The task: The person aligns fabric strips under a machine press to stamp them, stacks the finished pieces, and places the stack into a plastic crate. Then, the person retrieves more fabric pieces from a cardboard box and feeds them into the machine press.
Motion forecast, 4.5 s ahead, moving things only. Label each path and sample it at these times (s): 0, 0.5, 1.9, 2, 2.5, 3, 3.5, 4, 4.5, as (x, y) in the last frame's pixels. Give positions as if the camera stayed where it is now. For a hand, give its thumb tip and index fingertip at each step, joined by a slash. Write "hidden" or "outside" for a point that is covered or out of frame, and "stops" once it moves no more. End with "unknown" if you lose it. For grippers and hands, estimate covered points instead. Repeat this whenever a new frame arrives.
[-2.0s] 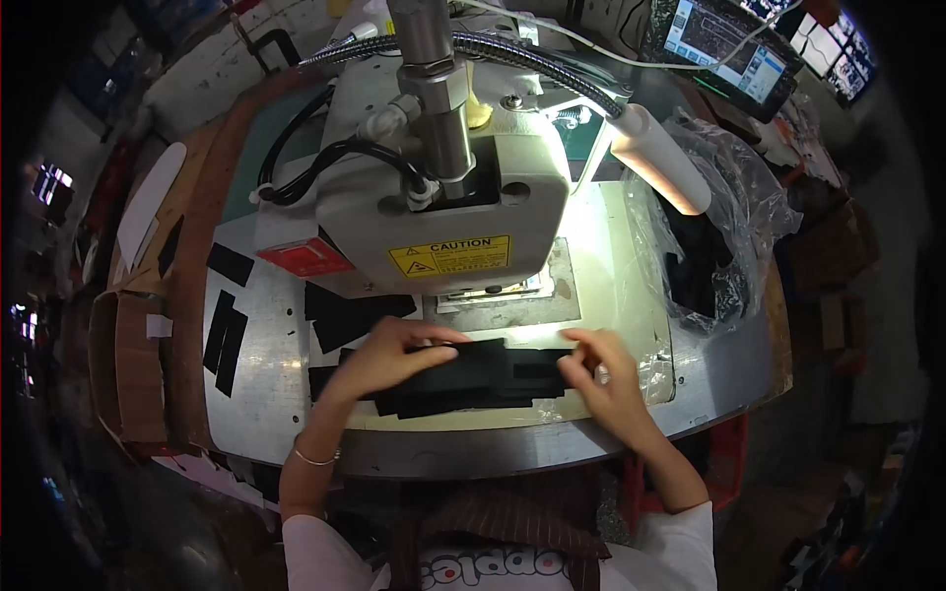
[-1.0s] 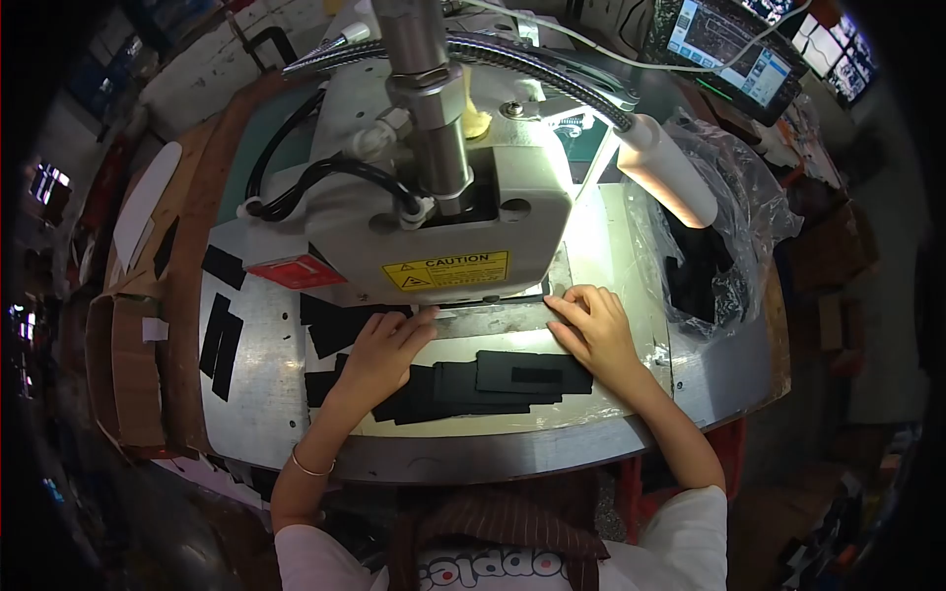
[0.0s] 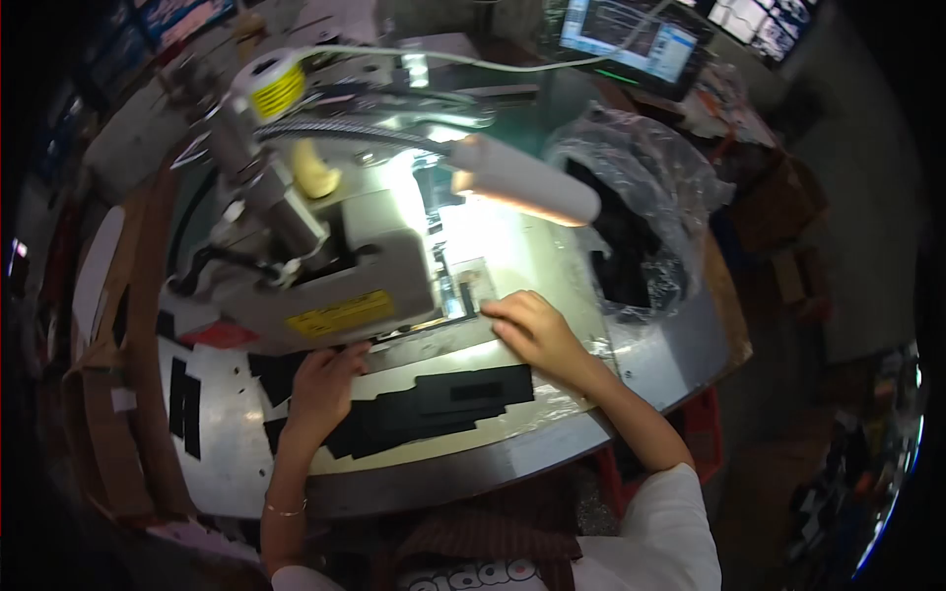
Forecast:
black fabric panel: (473, 390) (473, 390) (473, 390) (473, 390) (473, 390) (473, 390) (473, 390) (439, 391) (464, 395)
left hand: (349, 375)/(357, 368) (356, 374)/(361, 365) (404, 371)/(399, 356) (401, 372)/(398, 356) (397, 360)/(402, 344) (414, 361)/(424, 324) (395, 365)/(403, 332) (370, 375)/(368, 343) (298, 361)/(277, 331)
right hand: (500, 328)/(491, 313) (607, 237)/(605, 220) (426, 315)/(437, 310) (428, 318)/(433, 308) (436, 356)/(432, 325) (447, 342)/(439, 324) (438, 376)/(428, 351) (446, 412)/(433, 371) (445, 361)/(432, 417)

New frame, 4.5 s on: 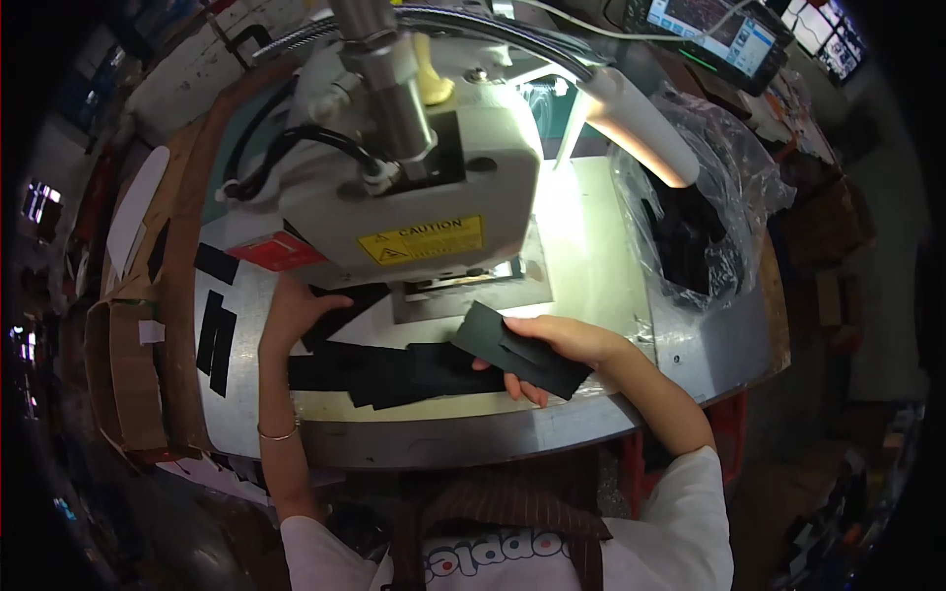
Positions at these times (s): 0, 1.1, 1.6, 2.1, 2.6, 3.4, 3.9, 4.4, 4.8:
black fabric panel: hidden (487, 268) (576, 227) (543, 293) (506, 361) stops
black fabric panel: (343, 313) (349, 304) (343, 306) (474, 357) (479, 279) (480, 279) (480, 279) hidden hidden
small black fastener strip: hidden hidden hidden hidden hidden hidden (656, 229) (477, 276) hidden
left hand: (345, 300)/(326, 268) (337, 288)/(327, 271) (338, 299)/(333, 287) (448, 346)/(455, 330) (398, 323)/(415, 311) (403, 324)/(412, 315) (425, 323)/(433, 315) (456, 324)/(455, 304) (462, 315)/(469, 289)
right hand: (507, 314)/(484, 371) (546, 251)/(541, 228) (596, 227)/(601, 215) (514, 339)/(519, 338) (534, 250)/(539, 248) (645, 231)/(652, 217) (667, 228)/(667, 224) (483, 256)/(491, 253) (499, 288)/(504, 257)

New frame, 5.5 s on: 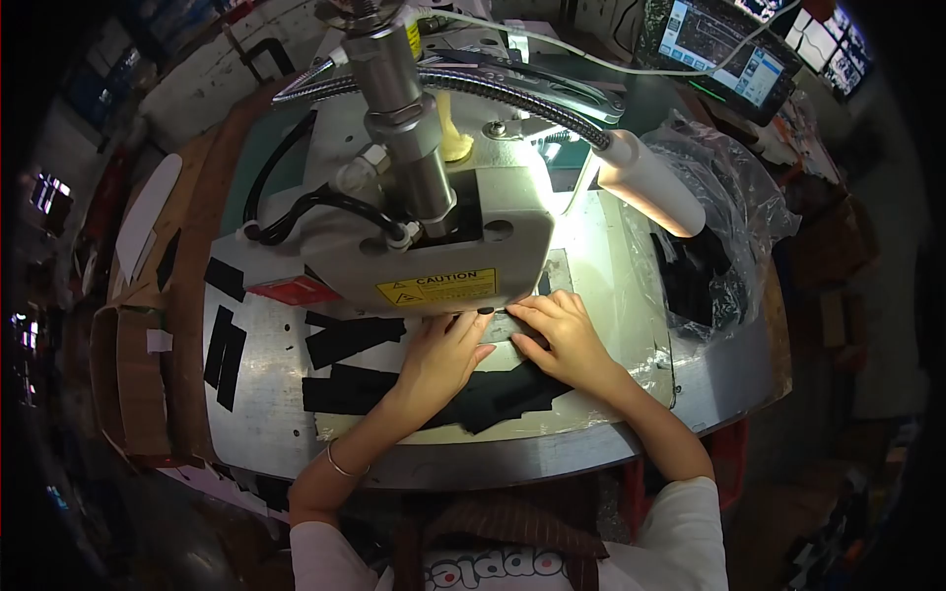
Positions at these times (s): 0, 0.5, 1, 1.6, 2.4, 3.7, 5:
black fabric panel: (511, 394) (494, 395) (487, 385) (458, 400) (479, 397) hidden hidden
black fabric panel: (355, 340) (355, 340) (342, 342) (332, 343) (374, 350) (477, 330) (501, 307)
left hand: (488, 351)/(493, 308) (471, 342)/(472, 308) (410, 339)/(410, 317) (328, 328)/(313, 296) (364, 335)/(370, 320) (406, 329)/(410, 320) (409, 354)/(436, 322)
right hand: (518, 338)/(514, 307) (511, 386)/(495, 344) (512, 408)/(497, 360) (499, 427)/(476, 376) (583, 282)/(575, 272) (545, 305)/(556, 317) (558, 337)/(553, 311)

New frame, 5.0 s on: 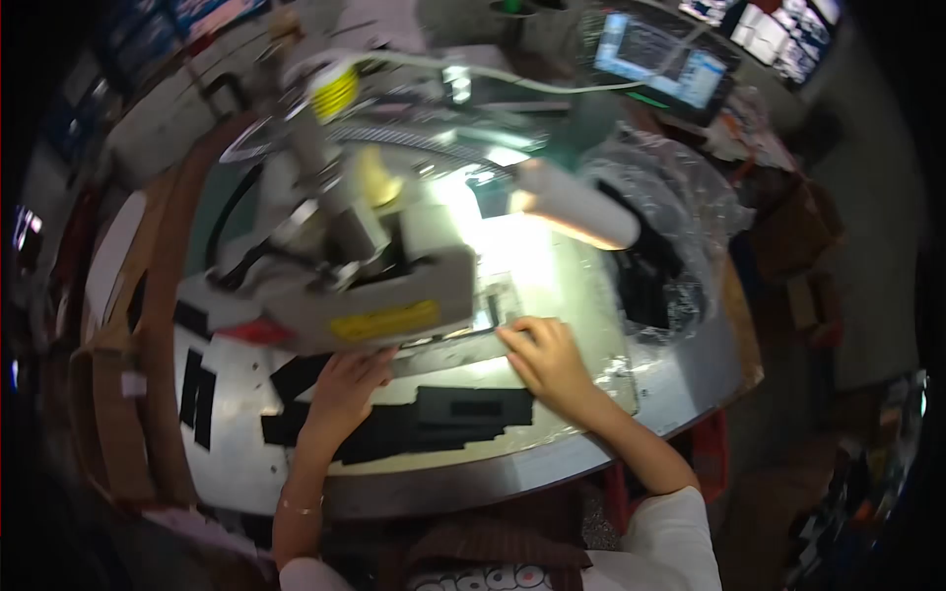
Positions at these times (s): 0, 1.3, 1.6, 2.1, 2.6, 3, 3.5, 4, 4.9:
black fabric panel: (475, 408) (475, 408) (475, 408) (475, 408) (475, 408) (475, 408) (447, 393) (452, 411) (432, 422)
small black fastener strip: (475, 409) (475, 409) (475, 409) (475, 409) (475, 409) (475, 409) (447, 395) (459, 414) (441, 426)
left hand: (372, 385)/(393, 353) (417, 372)/(408, 357) (423, 374)/(421, 364) (416, 369)/(440, 336) (416, 372)/(445, 334) (415, 368)/(444, 331) (399, 370)/(409, 338) (366, 391)/(368, 383) (298, 346)/(291, 335)
right hand: (513, 357)/(506, 332) (447, 328)/(458, 328) (445, 317)/(456, 311) (463, 370)/(464, 332) (470, 364)/(468, 330) (466, 367)/(462, 333) (461, 409)/(465, 370) (468, 434)/(448, 386) (455, 444)/(425, 400)

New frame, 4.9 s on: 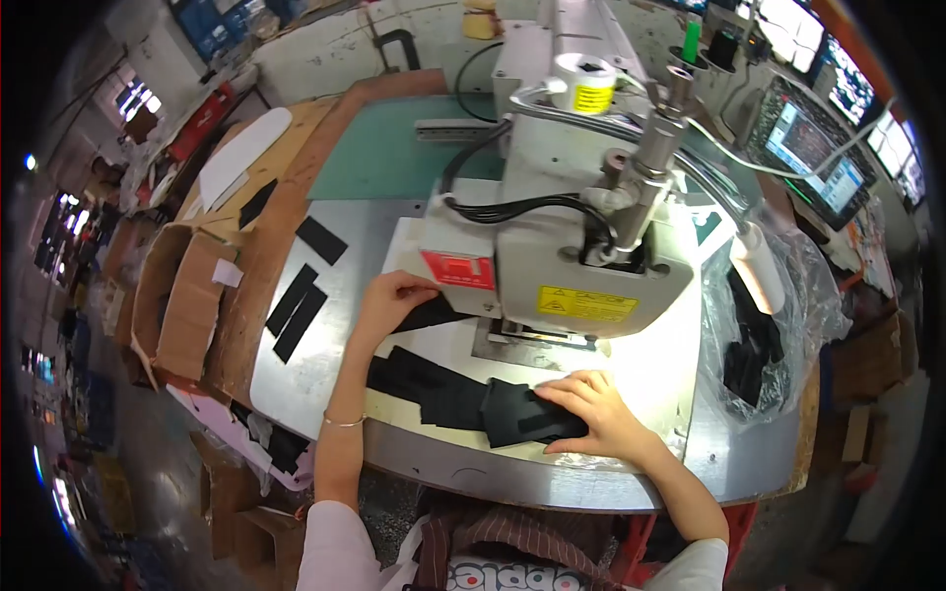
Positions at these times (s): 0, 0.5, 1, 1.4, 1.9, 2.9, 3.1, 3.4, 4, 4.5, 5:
black fabric panel: (532, 415) (564, 420) (564, 420) hidden hidden hidden hidden hidden hidden hidden hidden
black fabric panel: hidden hidden (683, 319) (589, 414) stops
black fabric panel: (430, 313) (452, 327) (458, 330) (512, 395) (571, 343) (576, 344) (576, 344) (576, 344) hidden hidden hidden
small black fastener strip: (538, 421) (563, 422) (563, 422) hidden hidden hidden hidden hidden hidden hidden hidden
small black fastener strip: hidden hidden (675, 311) (592, 417) stops
small black fastener strip: hidden hidden hidden hidden hidden hidden hidden hidden (650, 359) (560, 368) (576, 343)
left hand: (431, 301)/(426, 289) (444, 314)/(438, 304) (441, 319)/(438, 313) (501, 378)/(500, 373) (494, 347)/(509, 342) (488, 352)/(521, 347) (493, 351)/(514, 348) (231, 285)/(245, 261) (539, 370)/(554, 378) (551, 375)/(540, 362) (527, 360)/(551, 348)
right hand: (550, 441)/(543, 392) (630, 337)/(638, 312) (705, 330)/(713, 326) (622, 397)/(628, 386) (625, 338)/(628, 349) (650, 375)/(654, 357) (743, 313)/(750, 305) (745, 302)/(750, 311) (670, 365)/(666, 359) (578, 366)/(580, 365) (595, 335)/(603, 334)

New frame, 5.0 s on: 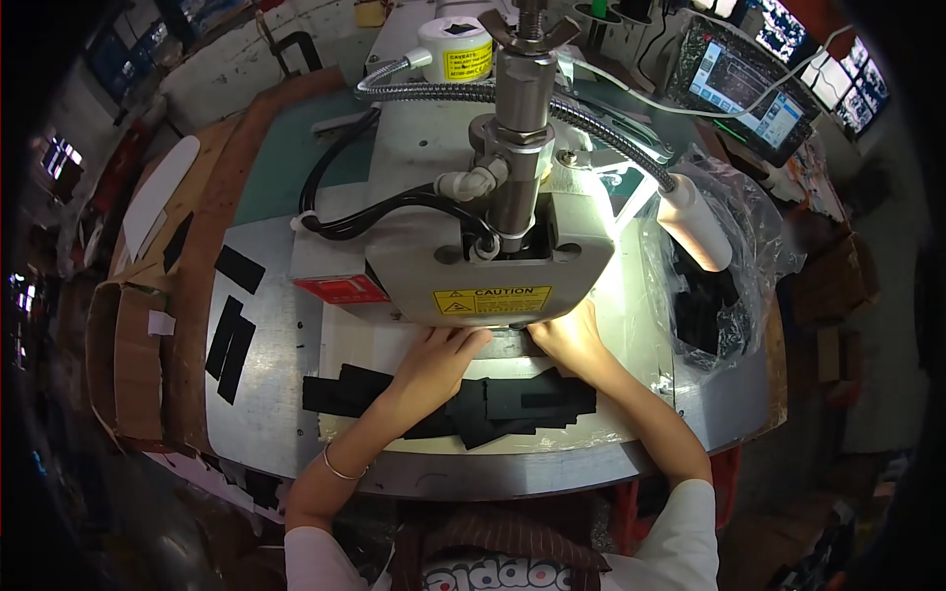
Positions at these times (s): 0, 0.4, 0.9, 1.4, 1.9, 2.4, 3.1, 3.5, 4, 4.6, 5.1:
black fabric panel: (540, 397) (540, 397) (540, 397) (540, 397) (513, 389) (508, 399) (495, 409) (524, 406) (524, 406) (524, 406) hidden
black fabric panel: hidden hidden hidden hidden hidden hidden hidden hidden hidden (595, 358) (525, 424)
bunch of black fabric strips: (231, 349) (231, 349) (231, 349) (231, 349) (231, 349) (231, 349) (232, 350) (306, 330) (350, 324) stops
small black fastener strip: (544, 399) (544, 399) (544, 399) (544, 399) (520, 391) (513, 398) (502, 410) (527, 408) (527, 408) (527, 408) hidden
small black fastener strip: (510, 327) hidden hidden hidden hidden hidden hidden hidden hidden (601, 360) (527, 427)
left hand: (462, 354)/(485, 337) (468, 348)/(498, 324) (479, 355)/(512, 320) (481, 352)/(519, 317) (449, 352)/(472, 325) (305, 341)/(294, 315) (241, 354)/(217, 335) (298, 330)/(299, 311) (351, 332)/(349, 299) (356, 328)/(341, 295) (350, 322)/(340, 306)
right hand: (530, 314)/(538, 312) (525, 314)/(532, 301) (542, 339)/(537, 320) (534, 348)/(532, 321) (513, 415)/(509, 356) (520, 431)/(507, 374) (523, 406)/(513, 360) (594, 307)/(590, 293) (561, 310)/(563, 293) (644, 365)/(649, 346) (572, 365)/(566, 343)

